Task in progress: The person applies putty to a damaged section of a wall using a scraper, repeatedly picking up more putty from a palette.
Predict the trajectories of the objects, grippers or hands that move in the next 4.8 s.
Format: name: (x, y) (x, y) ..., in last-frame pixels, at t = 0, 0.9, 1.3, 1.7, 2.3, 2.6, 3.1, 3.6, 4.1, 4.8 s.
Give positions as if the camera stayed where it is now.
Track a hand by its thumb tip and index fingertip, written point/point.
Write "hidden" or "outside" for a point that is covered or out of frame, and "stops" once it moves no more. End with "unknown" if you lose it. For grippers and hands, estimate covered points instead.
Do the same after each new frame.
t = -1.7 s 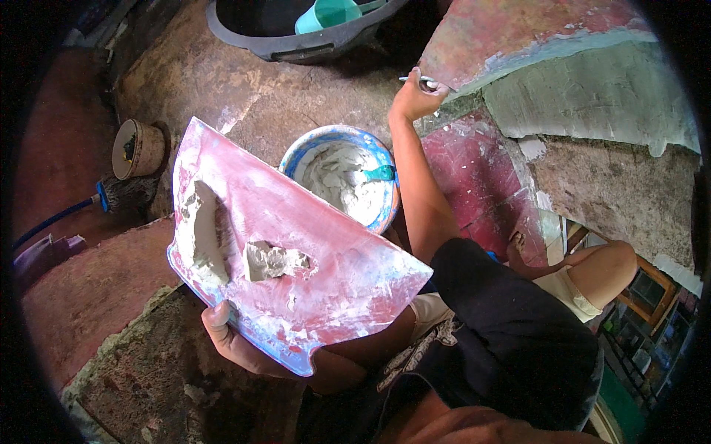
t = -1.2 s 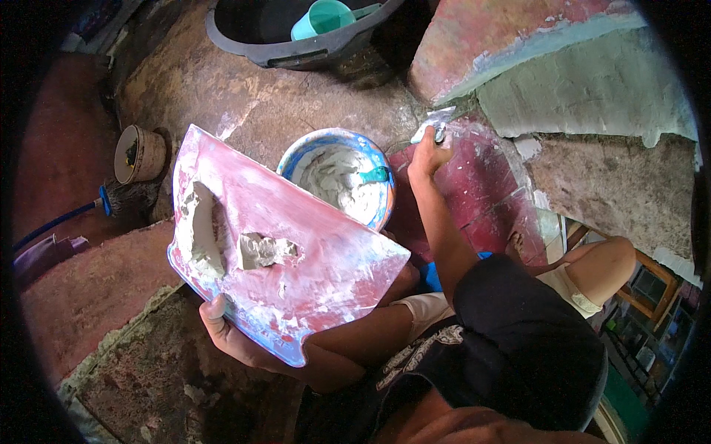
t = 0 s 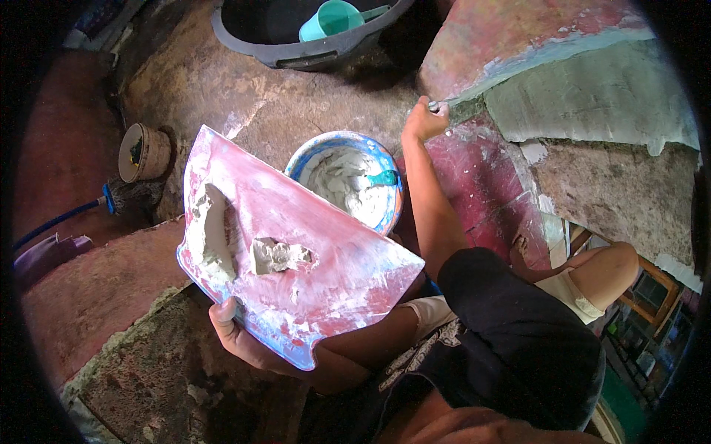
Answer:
pink plastic putty palette: (287, 249) (284, 233) (269, 211) (325, 214) (316, 236) (250, 179) (242, 179) (240, 194) stops
small metal putty scraper: (435, 105) (442, 85) (433, 102) (533, 191) (532, 259) (506, 115) (473, 100) (478, 94) (474, 86) (474, 83)
left hand: (225, 302)/(233, 269) (226, 287)/(226, 252) (228, 259)/(228, 222) (274, 236)/(274, 201) (263, 299)/(262, 253) (207, 235)/(208, 211) (205, 231)/(205, 201) (206, 239)/(208, 219) (204, 243)/(204, 218) (203, 243)/(203, 216)
right hand: (426, 100)/(431, 111) (435, 72)/(439, 87) (438, 101)/(437, 107) (537, 203)/(554, 192) (514, 284)/(536, 279) (501, 114)/(506, 111) (467, 113)/(477, 114) (471, 104)/(479, 107) (457, 96)/(469, 98) (459, 97)/(468, 96)

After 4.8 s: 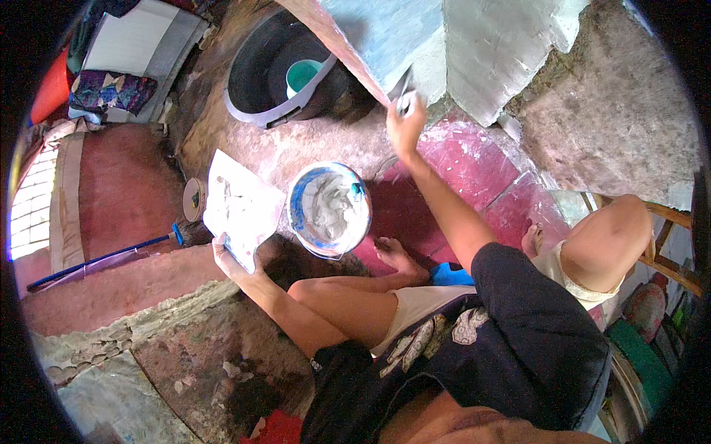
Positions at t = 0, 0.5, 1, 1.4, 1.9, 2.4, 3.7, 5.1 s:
pink plastic putty palette: (241, 208) (247, 194) (292, 201) (411, 218) (426, 224) (412, 225) (456, 197) (451, 227)
small metal putty scraper: (402, 89) (398, 83) (438, 159) (494, 127) (479, 141) (421, 188) (494, 193) (483, 208)
left hand: (222, 232)/(224, 219) (229, 226)/(230, 205) (242, 223)/(247, 210) (365, 184)/(386, 185) (397, 181)/(418, 181) (389, 172)/(405, 177) (403, 202)/(419, 175) (412, 207)/(433, 191)
right hand: (393, 106)/(402, 101) (390, 98)/(404, 86) (456, 156)/(449, 154) (508, 99)/(495, 73) (491, 120)/(486, 96) (426, 181)/(412, 158) (533, 212)/(522, 195) (536, 203)/(504, 209)

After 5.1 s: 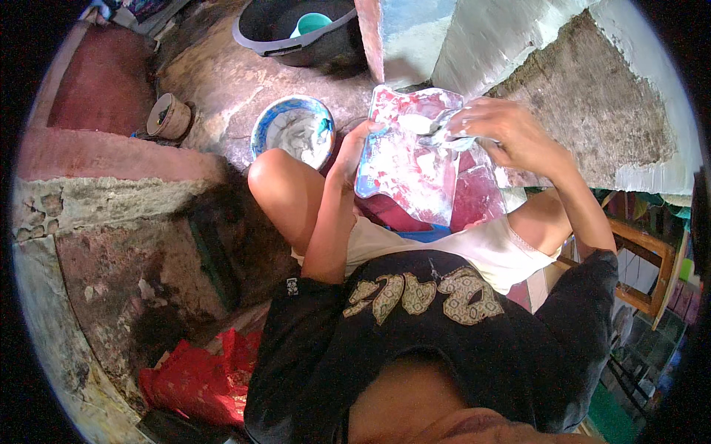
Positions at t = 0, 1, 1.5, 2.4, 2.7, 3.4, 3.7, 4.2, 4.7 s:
pink plastic putty palette: (410, 155) (416, 149) (408, 147) (397, 135) (388, 128) (383, 71) (374, 81) (361, 85) (370, 80)
small metal putty scraper: (447, 127) (484, 85) (466, 118) (417, 148) (452, 134) (470, 185) (474, 184) (480, 174) (483, 168)
left hand: (381, 125)/(401, 122) (380, 130)/(399, 131) (375, 129)/(392, 127) (365, 127)/(389, 123) (349, 123)/(371, 116) (313, 42)/(326, 45) (306, 51)/(312, 53) (297, 66)/(284, 56) (320, 56)/(305, 49)
right hand: (493, 134)/(465, 128) (491, 69)/(484, 48) (472, 112)/(465, 92) (428, 138)/(425, 125) (463, 131)/(456, 123) (471, 198)/(468, 188) (477, 191)/(478, 182) (484, 179)/(485, 172) (487, 170)/(490, 169)

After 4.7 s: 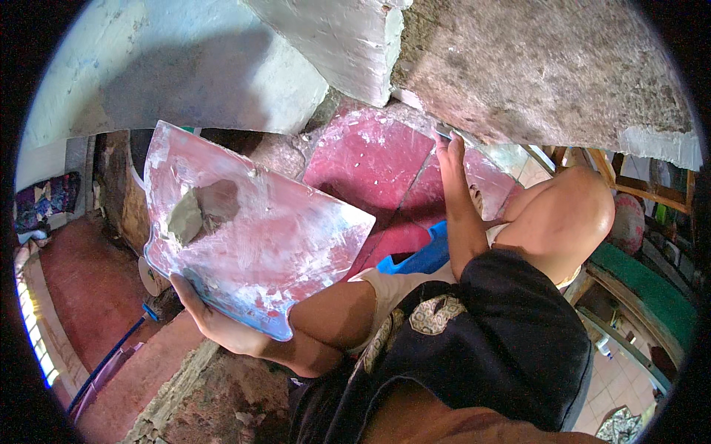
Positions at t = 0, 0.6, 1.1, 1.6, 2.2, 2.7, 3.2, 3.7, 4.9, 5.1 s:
pink plastic putty palette: (248, 228) (244, 234) (235, 238) (239, 232) (247, 232) (236, 252) (237, 242) (240, 240) (239, 238) (233, 245)
small metal putty scraper: (444, 131) (429, 116) (424, 129) (445, 132) (457, 131) (437, 139) (446, 135) (445, 137) stops
left hand: (188, 281)/(176, 261) (215, 283)/(175, 273) (184, 286)/(176, 262) (183, 293)/(170, 270) (180, 293)/(178, 267) (186, 304)/(175, 282) (176, 301)/(181, 273) (180, 294)/(176, 268) (190, 293)/(177, 271) (185, 296)/(177, 271)
right hand: (449, 131)/(452, 126) (437, 113)/(439, 109) (434, 132)/(436, 126) (454, 133)/(456, 129) (459, 129)/(460, 121) (448, 137)/(449, 129) (455, 133)/(454, 126) (457, 132)/(458, 124) (461, 145)/(460, 137) (462, 140)/(460, 132)

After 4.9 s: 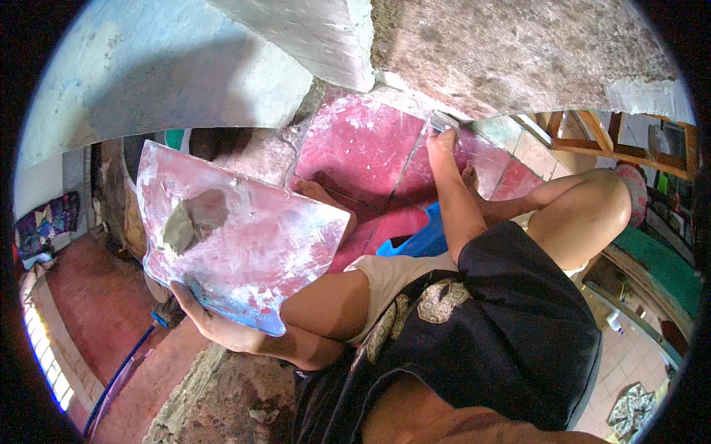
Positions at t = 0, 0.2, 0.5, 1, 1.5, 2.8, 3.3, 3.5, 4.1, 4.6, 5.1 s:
pink plastic putty palette: (233, 233) (229, 241) (235, 238) (246, 239) (246, 245) (249, 248) stops
small metal putty scraper: (441, 122) (439, 118) (448, 113) (442, 120) (437, 107) (422, 106) (406, 117) (401, 114) (417, 122) (420, 110) (426, 109)
left hand: (190, 292)/(176, 272) (186, 296)/(176, 273) (188, 294)/(179, 273) (186, 291)/(179, 273) (205, 300)/(180, 292) (206, 307)/(185, 293) (203, 308)/(186, 293) (198, 305)/(186, 295) stops
right hand: (451, 123)/(450, 115) (452, 118)/(449, 110) (461, 110)/(458, 103) (453, 116)/(448, 109) (454, 99)/(445, 93) (430, 100)/(430, 92) (416, 112)/(410, 106) (411, 115)/(406, 113) (430, 115)/(428, 111) (432, 105)/(430, 102) (434, 106)/(431, 100)

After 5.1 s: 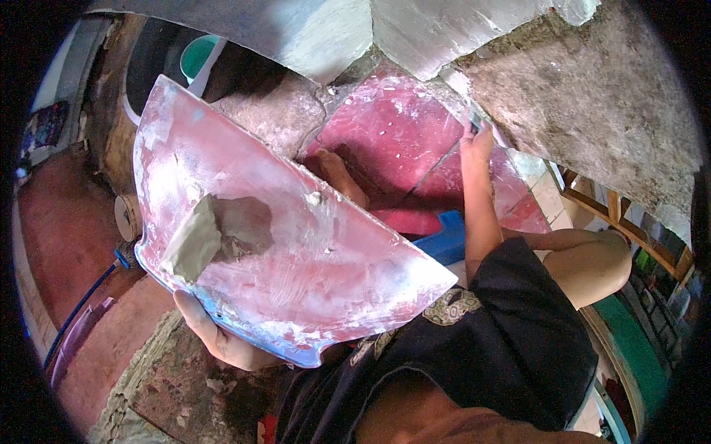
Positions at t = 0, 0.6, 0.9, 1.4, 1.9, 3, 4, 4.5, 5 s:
small metal putty scraper: (473, 120) (457, 106) (458, 103) (452, 107) (465, 91) (460, 86) (444, 89) (461, 114) (446, 84)
right hand: (482, 120)/(481, 113) (455, 105)/(458, 103) (476, 98)/(478, 95) (463, 106)/(462, 96) (472, 92)/(468, 87) (471, 82)/(466, 75) (454, 85)/(451, 79) (458, 115)/(462, 111) (447, 92)/(452, 85)

